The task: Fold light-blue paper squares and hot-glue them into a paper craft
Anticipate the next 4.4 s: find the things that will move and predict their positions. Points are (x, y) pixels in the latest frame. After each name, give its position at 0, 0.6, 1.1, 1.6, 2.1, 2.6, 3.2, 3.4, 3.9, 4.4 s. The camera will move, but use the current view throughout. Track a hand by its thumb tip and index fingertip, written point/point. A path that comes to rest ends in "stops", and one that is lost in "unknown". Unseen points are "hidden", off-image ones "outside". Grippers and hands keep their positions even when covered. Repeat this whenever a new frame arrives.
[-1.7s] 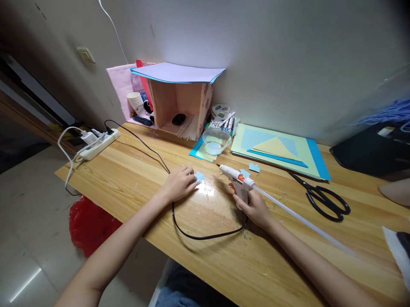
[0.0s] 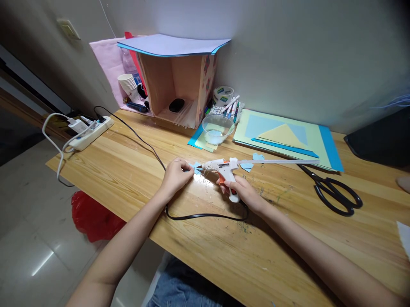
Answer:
right hand: (224, 181)/(219, 184) (222, 181)/(221, 188) (222, 180)/(224, 188) (222, 180)/(226, 188) (224, 178)/(223, 186) (224, 179)/(226, 188) (224, 177)/(228, 188) (227, 178)/(226, 187) (228, 178)/(232, 191) (228, 179)/(229, 189)

